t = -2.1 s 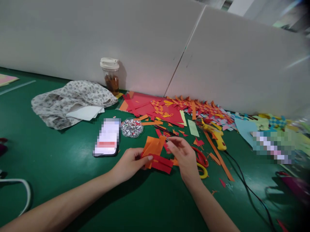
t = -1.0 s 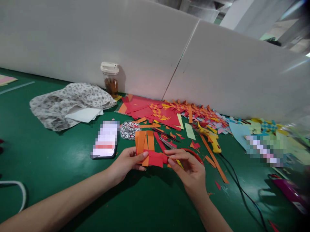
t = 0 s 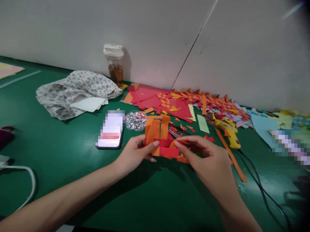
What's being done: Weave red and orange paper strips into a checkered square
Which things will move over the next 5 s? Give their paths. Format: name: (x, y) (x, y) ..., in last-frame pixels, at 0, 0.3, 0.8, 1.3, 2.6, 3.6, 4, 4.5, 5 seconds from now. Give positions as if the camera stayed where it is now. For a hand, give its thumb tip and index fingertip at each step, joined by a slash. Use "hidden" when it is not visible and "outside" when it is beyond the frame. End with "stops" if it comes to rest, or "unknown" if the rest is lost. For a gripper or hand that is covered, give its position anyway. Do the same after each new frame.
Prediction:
red and orange woven paper strips: (159, 140) (160, 141) (160, 143) (159, 145) (161, 151) (160, 162) (161, 159) (155, 159) (161, 159)
left hand: (159, 140)/(160, 140) (159, 141)/(159, 144) (161, 147)/(159, 150) (164, 152)/(161, 150) (158, 144)/(154, 136) (159, 150)/(161, 146) (156, 141)/(160, 140) (157, 146)/(158, 144) (158, 150)/(155, 145)
right hand: (179, 142)/(178, 140) (179, 138)/(178, 138) (173, 138)/(170, 138) (167, 135)/(167, 134) (170, 137)/(171, 133) (167, 148)/(168, 140) (168, 145)/(171, 138) (164, 146)/(166, 137) (166, 145)/(168, 136)

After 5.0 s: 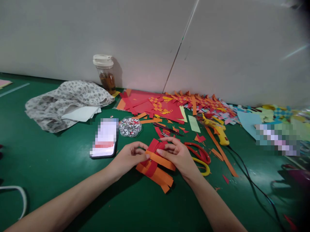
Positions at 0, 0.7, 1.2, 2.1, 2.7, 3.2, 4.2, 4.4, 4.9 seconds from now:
red and orange woven paper strips: (155, 164) (155, 161) (155, 161) (156, 158) (156, 147) (148, 138) (151, 141) stops
left hand: (152, 156)/(149, 151) (154, 157)/(151, 151) (155, 158)/(154, 152) (151, 150)/(153, 150) (150, 150)/(148, 147) (144, 144)/(141, 141) (148, 148)/(148, 144) stops
right hand: (159, 150)/(161, 141) (158, 151)/(161, 142) (157, 151)/(161, 145) (162, 151)/(165, 138) (164, 146)/(168, 133) (159, 147)/(161, 139) (164, 146)/(165, 140) (162, 149)/(165, 140) (164, 147)/(166, 138)

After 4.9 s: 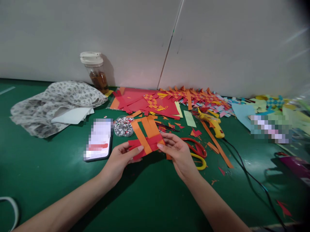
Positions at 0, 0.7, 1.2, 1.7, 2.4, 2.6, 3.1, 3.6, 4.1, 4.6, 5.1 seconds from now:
red and orange woven paper strips: (146, 139) (148, 141) (146, 142) (146, 142) (141, 151) (139, 150) (138, 146) (146, 163) (146, 153) (151, 155) (153, 160)
left hand: (143, 146)/(143, 143) (142, 147)/(141, 138) (144, 150)/(141, 142) (144, 149)/(144, 145) (147, 153)/(147, 148) (145, 149)/(147, 150) (144, 151)/(147, 149) (134, 155)/(149, 153) (132, 137)/(134, 128) (146, 153)/(144, 138) (140, 143)/(144, 142)
right hand: (159, 145)/(161, 135) (161, 146)/(163, 135) (159, 146)/(161, 137) (158, 146)/(160, 137) (153, 152)/(153, 141) (156, 149)/(157, 139) (152, 152)/(152, 141) (158, 145)/(154, 137) (158, 146)/(159, 135) (157, 144)/(158, 138) (156, 147)/(155, 140)

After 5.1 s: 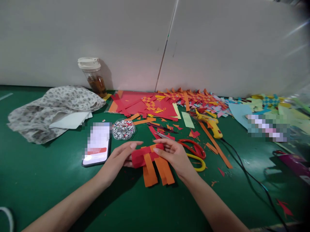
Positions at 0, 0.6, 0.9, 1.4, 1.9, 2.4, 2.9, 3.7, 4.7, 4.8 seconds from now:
red and orange woven paper strips: (152, 162) (144, 151) (141, 148) (153, 152) (147, 148) (139, 152) (136, 152) (143, 143) (145, 139) (145, 139)
left hand: (138, 146)/(143, 145) (140, 147)/(139, 144) (137, 145)/(137, 143) (144, 160)/(140, 138) (141, 153)/(143, 152) (145, 159)/(146, 154) (143, 152)/(143, 150) (140, 148)/(141, 141) (140, 153)/(137, 136) (139, 152)/(137, 137)
right hand: (155, 150)/(154, 143) (152, 152)/(153, 139) (149, 151)/(150, 143) (160, 146)/(159, 146) (151, 145)/(147, 128) (143, 149)/(136, 137) (146, 153)/(145, 144) (150, 148)/(152, 144) (154, 141)/(154, 140) (154, 141)/(153, 141)

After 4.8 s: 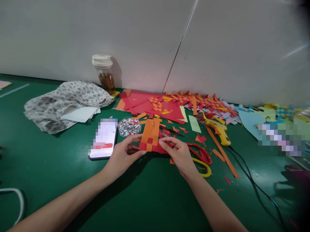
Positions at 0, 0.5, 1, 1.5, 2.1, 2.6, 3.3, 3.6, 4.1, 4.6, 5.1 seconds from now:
red and orange woven paper strips: (152, 139) (152, 139) (152, 140) (151, 149) (151, 158) (152, 157) (152, 157) (154, 156) (157, 169) (154, 156) (151, 147)
left hand: (145, 151)/(144, 136) (145, 150)/(143, 138) (146, 149)/(143, 138) (143, 149)/(145, 147) (143, 148)/(145, 139) (150, 155)/(147, 139) (150, 155)/(148, 141) (151, 153)/(149, 143) (153, 161)/(152, 159) (151, 154)/(150, 152) (146, 146)/(146, 144)
right hand: (160, 142)/(159, 142) (160, 142)/(159, 141) (159, 144)/(160, 141) (156, 151)/(157, 139) (159, 149)/(158, 153) (162, 150)/(157, 154) (157, 146)/(159, 141) (158, 144)/(161, 139) (156, 160)/(154, 141) (167, 139)/(168, 135) (167, 151)/(162, 148)

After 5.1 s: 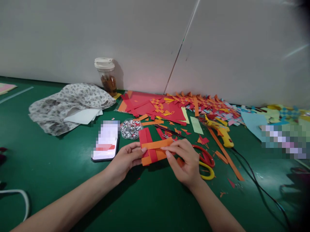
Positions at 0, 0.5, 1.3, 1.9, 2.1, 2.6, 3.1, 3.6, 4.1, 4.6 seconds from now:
red and orange woven paper strips: (153, 149) (154, 152) (153, 149) (155, 154) (152, 155) (153, 156) (156, 158) (155, 159) (154, 162) (155, 162)
right hand: (169, 153)/(164, 150) (158, 153)/(161, 149) (160, 149)/(165, 148) (162, 154)/(160, 152) (166, 160)/(161, 160) (170, 181)/(161, 181) (171, 159)/(173, 155) (177, 163)/(172, 164) (170, 158)/(170, 154) (161, 168)/(157, 159)

